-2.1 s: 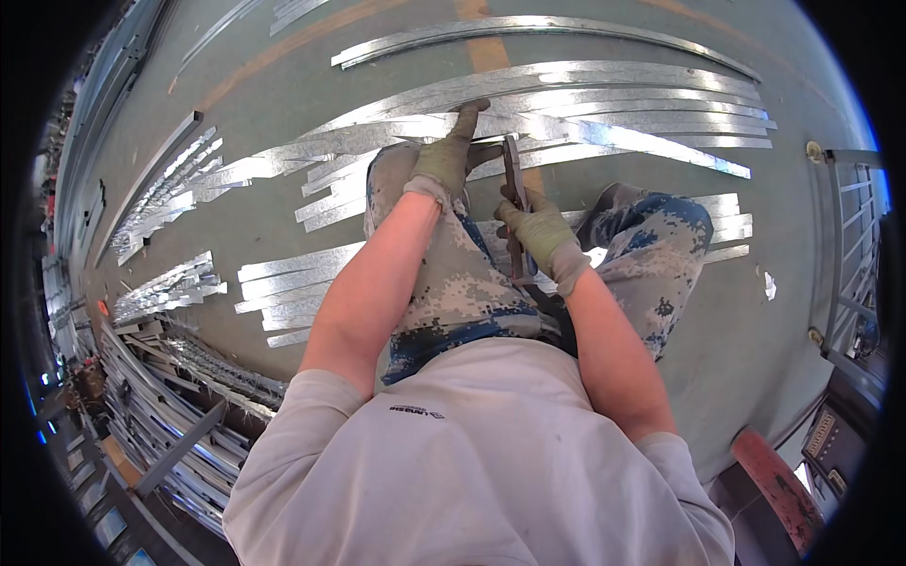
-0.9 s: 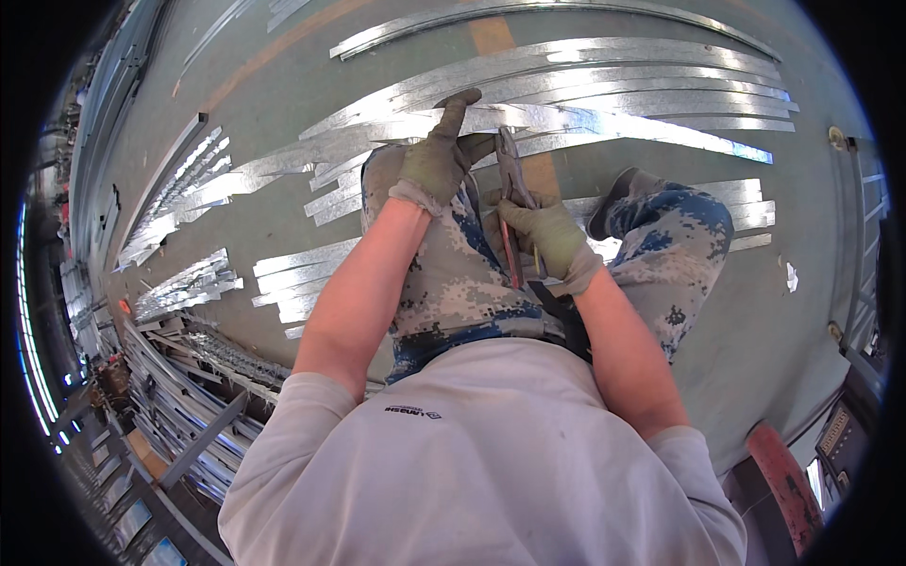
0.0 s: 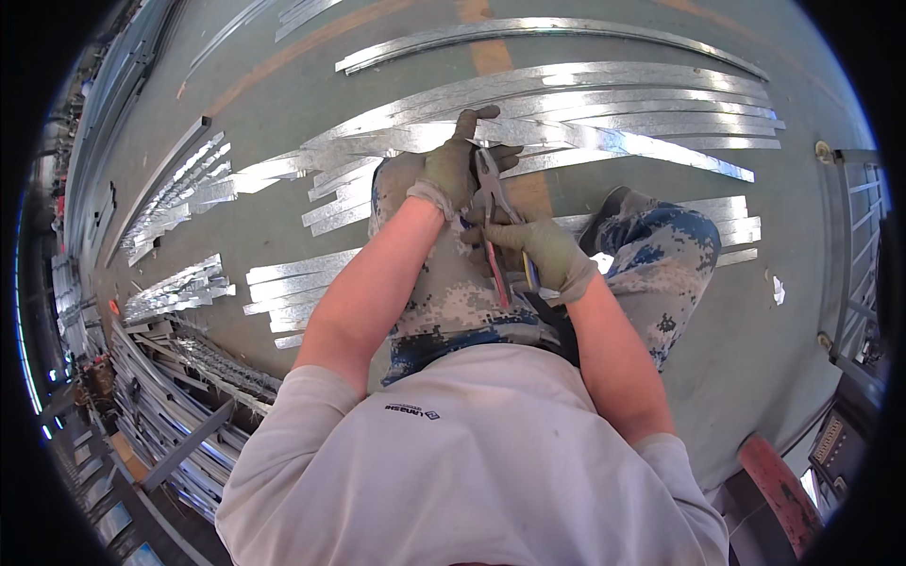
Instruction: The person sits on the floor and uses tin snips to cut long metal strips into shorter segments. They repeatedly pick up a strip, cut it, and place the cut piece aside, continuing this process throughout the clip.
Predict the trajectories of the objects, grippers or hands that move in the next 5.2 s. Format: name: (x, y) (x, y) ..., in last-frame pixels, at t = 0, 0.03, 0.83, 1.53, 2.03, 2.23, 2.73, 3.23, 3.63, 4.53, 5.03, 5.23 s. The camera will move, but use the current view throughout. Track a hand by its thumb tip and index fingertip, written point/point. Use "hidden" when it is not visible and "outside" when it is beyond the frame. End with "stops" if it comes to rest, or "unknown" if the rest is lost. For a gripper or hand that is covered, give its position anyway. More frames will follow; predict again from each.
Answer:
pliers with red and blue handles: (494, 202) (495, 202) (560, 201) (565, 197) (570, 196) (570, 192) (546, 198) (548, 200) (565, 191) (582, 188) (556, 202) (541, 201)
long shiny metal strip with notched edge: (422, 136) (421, 136) (429, 139) (428, 138) (428, 137) (421, 131) (423, 140) (426, 143) (436, 135) (439, 126) (436, 132) (433, 133)
left hand: (466, 110)/(496, 115) (466, 110)/(495, 114) (460, 111)/(485, 117) (460, 113)/(483, 117) (457, 108)/(489, 112) (439, 107)/(486, 100) (511, 132)/(507, 112) (511, 146)/(522, 146) (521, 147)/(528, 135) (542, 147)/(550, 140) (519, 131)/(519, 114) (503, 151)/(506, 120)
right hand: (485, 226)/(474, 220) (488, 231)/(477, 223) (540, 211)/(541, 205) (545, 216)/(543, 205) (550, 213)/(548, 207) (549, 209)/(551, 200) (525, 216)/(528, 209) (530, 221)/(529, 214) (547, 215)/(555, 207) (563, 212)/(579, 200) (539, 222)/(547, 212) (525, 214)/(530, 206)

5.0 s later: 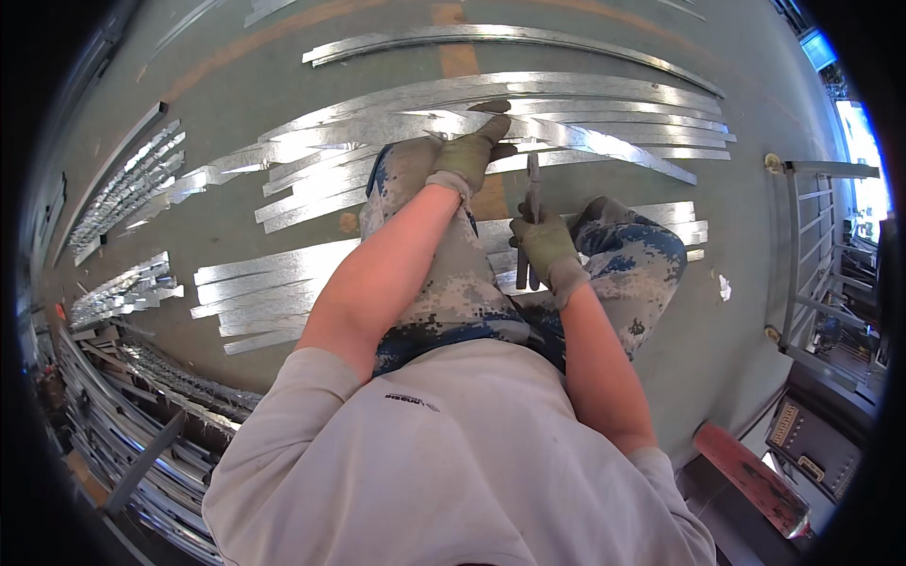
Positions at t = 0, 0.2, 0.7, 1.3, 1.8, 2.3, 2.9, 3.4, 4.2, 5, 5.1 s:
pliers with red and blue handles: (532, 202) (521, 201) (515, 193) (520, 196) (523, 195) (517, 189) (523, 196) (530, 194) (521, 188) (530, 193) (532, 186)
left hand: (505, 131)/(504, 116) (485, 150)/(490, 120) (483, 151)/(486, 117) (484, 112)/(495, 109) (473, 116)/(489, 111) (469, 109)/(484, 104) (464, 110)/(476, 104) (468, 111)/(478, 105) (483, 113)/(494, 108) (489, 115)/(501, 109) (490, 117)/(502, 110)
right hand: (517, 220)/(521, 211) (506, 212)/(507, 205) (501, 200)/(498, 203) (504, 207)/(495, 204) (517, 210)/(493, 204) (510, 206)/(486, 194) (508, 210)/(498, 193) (519, 204)/(503, 192) (513, 201)/(528, 191) (517, 211)/(536, 184) (519, 213)/(536, 186)

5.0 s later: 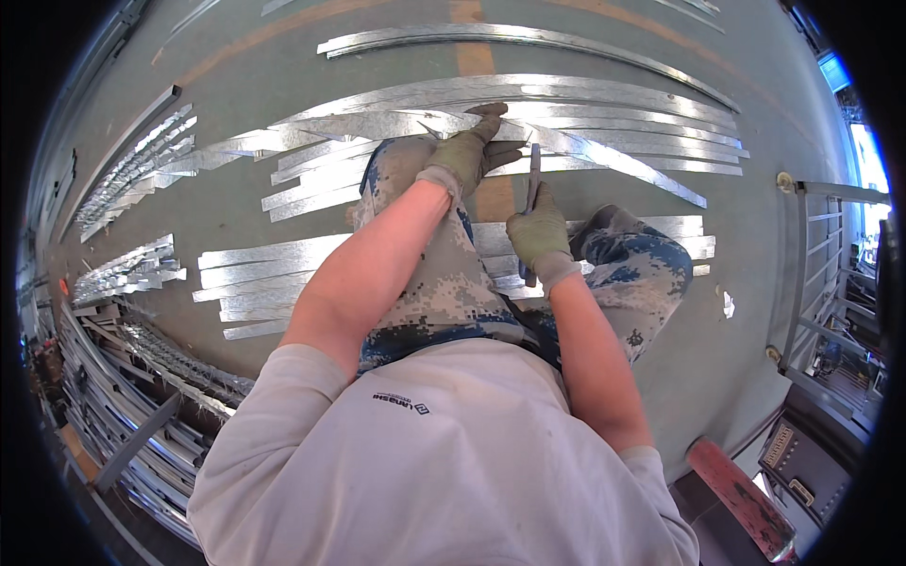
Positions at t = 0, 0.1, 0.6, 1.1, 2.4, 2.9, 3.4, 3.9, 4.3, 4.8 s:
pliers with red and blue handles: (532, 195) (535, 188) (544, 199) (603, 218) (587, 150) (596, 146) (551, 200) (544, 201) stops
long shiny metal strip with notched edge: (428, 122) (432, 122) (428, 119) (424, 118) (441, 114) (508, 119) (507, 119) (505, 122) stops
left hand: (493, 114)/(507, 109) (495, 116)/(507, 109) (492, 117)/(503, 110) (491, 109)/(504, 102) (502, 121)/(488, 92) (488, 102)/(491, 89) (479, 101)/(490, 88) (485, 107)/(493, 93) stops
right hand: (518, 213)/(539, 186) (520, 215)/(539, 189) (531, 233)/(541, 216) (602, 219)/(606, 185) (580, 155)/(586, 127) (583, 158)/(589, 123) (529, 229)/(537, 194) (519, 231)/(531, 201) (516, 232)/(527, 202) (515, 222)/(523, 199)

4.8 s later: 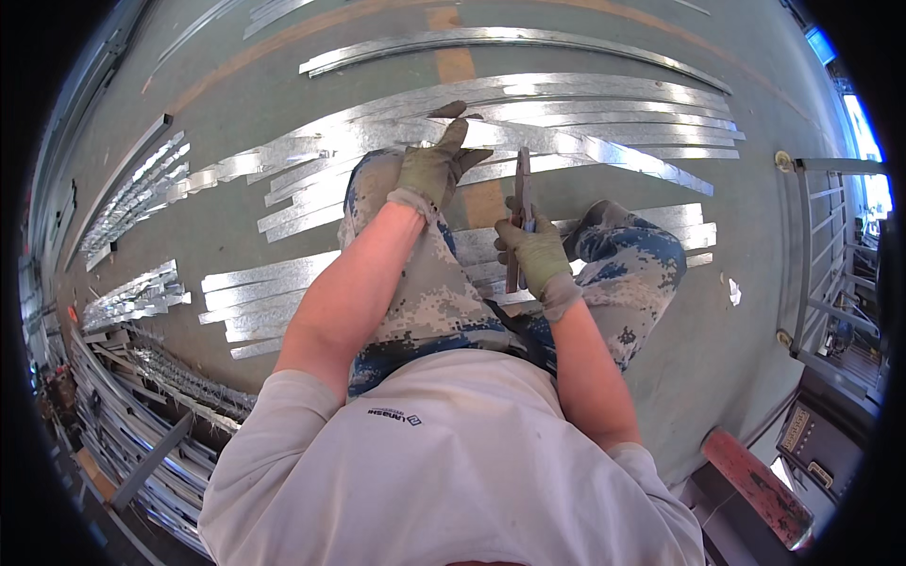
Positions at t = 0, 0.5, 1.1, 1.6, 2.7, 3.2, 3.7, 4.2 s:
pliers with red and blue handles: (521, 208) (519, 207) (520, 180) (514, 166) (500, 203) stops
left hand: (458, 121)/(463, 106) (465, 125)/(464, 110) (473, 136)/(470, 116) (457, 109)/(456, 98) (457, 124)/(448, 105) (452, 120)/(449, 105) (452, 122)/(450, 108) (445, 125)/(445, 110)
right hand: (497, 230)/(506, 204) (497, 228)/(499, 210) (510, 211)/(527, 199) (509, 194)/(528, 185) (478, 215)/(481, 209) (478, 207)/(481, 203) stops

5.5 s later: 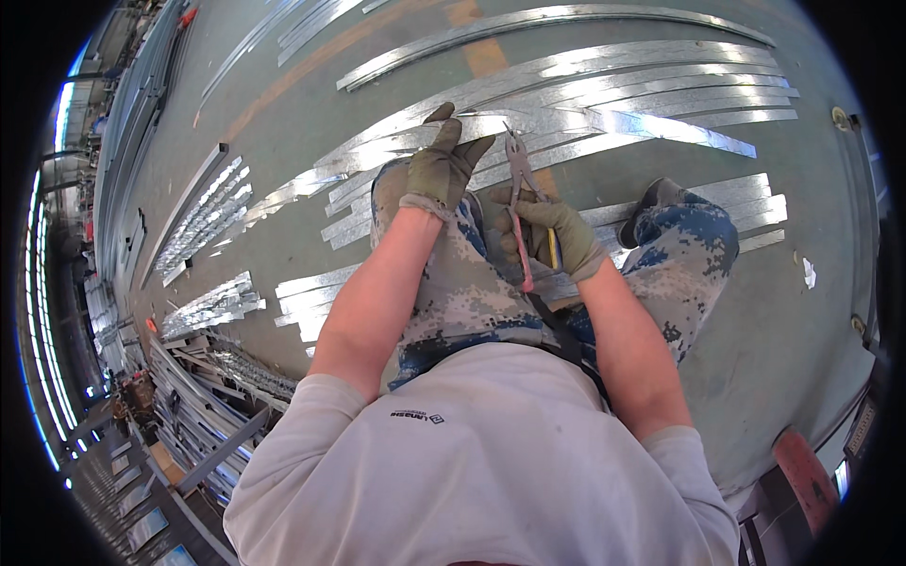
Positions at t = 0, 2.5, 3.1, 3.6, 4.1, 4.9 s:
pliers with red and blue handles: (525, 191) (604, 96) (586, 138) (562, 200) stops
long shiny metal strip with notched edge: (477, 125) (505, 105) (504, 131) stops
left hand: (450, 124)/(451, 106) (429, 113)/(465, 86) (446, 123)/(472, 107) stops
right hand: (522, 204)/(495, 198) (609, 68)/(588, 51) (587, 130)/(570, 119) (540, 214)/(546, 202) (541, 214)/(550, 204) (535, 216)/(548, 191)

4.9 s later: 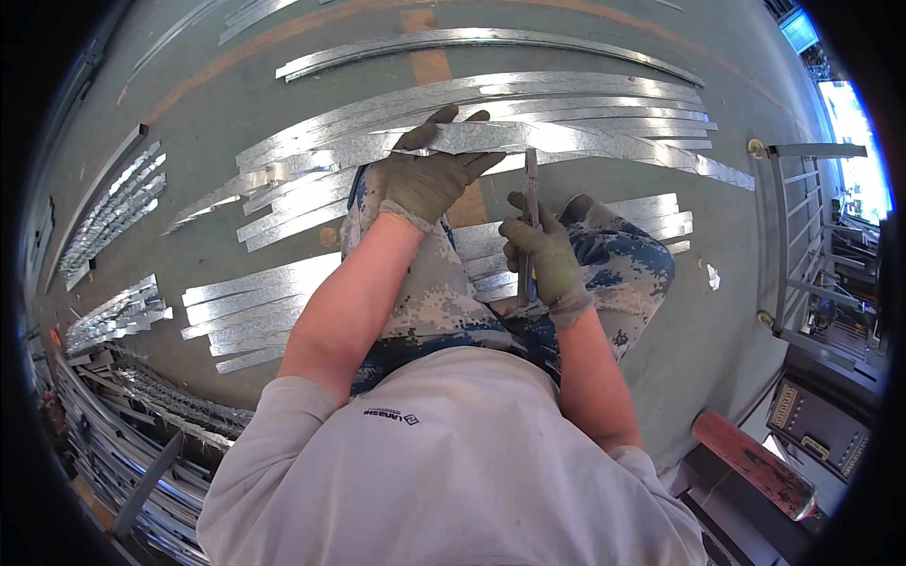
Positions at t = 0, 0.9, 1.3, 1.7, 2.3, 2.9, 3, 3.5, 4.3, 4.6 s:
pliers with red and blue handles: (532, 209) (540, 176) (536, 163) (547, 169) (520, 194) (517, 183) (517, 184) (517, 203) (569, 226) (647, 183)
long shiny metal strip with notched edge: (491, 137) (497, 128) (489, 117) (491, 120) (478, 127) (478, 125) (478, 126) (476, 133) (472, 137) (478, 141)
left hand: (434, 128)/(456, 109) (449, 121)/(466, 105) (445, 112)/(459, 98) (440, 120)/(454, 102) (438, 127)/(448, 107) (432, 123)/(446, 107) (430, 122)/(446, 108) (422, 129)/(437, 115) (425, 128)/(438, 118) (432, 126)/(448, 115)
right hand: (508, 223)/(512, 200) (528, 210)/(549, 194) (527, 201)/(552, 180) (538, 212)/(562, 185) (506, 206)/(508, 201) (501, 195)/(507, 196) (500, 198)/(504, 201) (503, 211)/(490, 213) (571, 212)/(553, 192) (669, 173)/(656, 152)

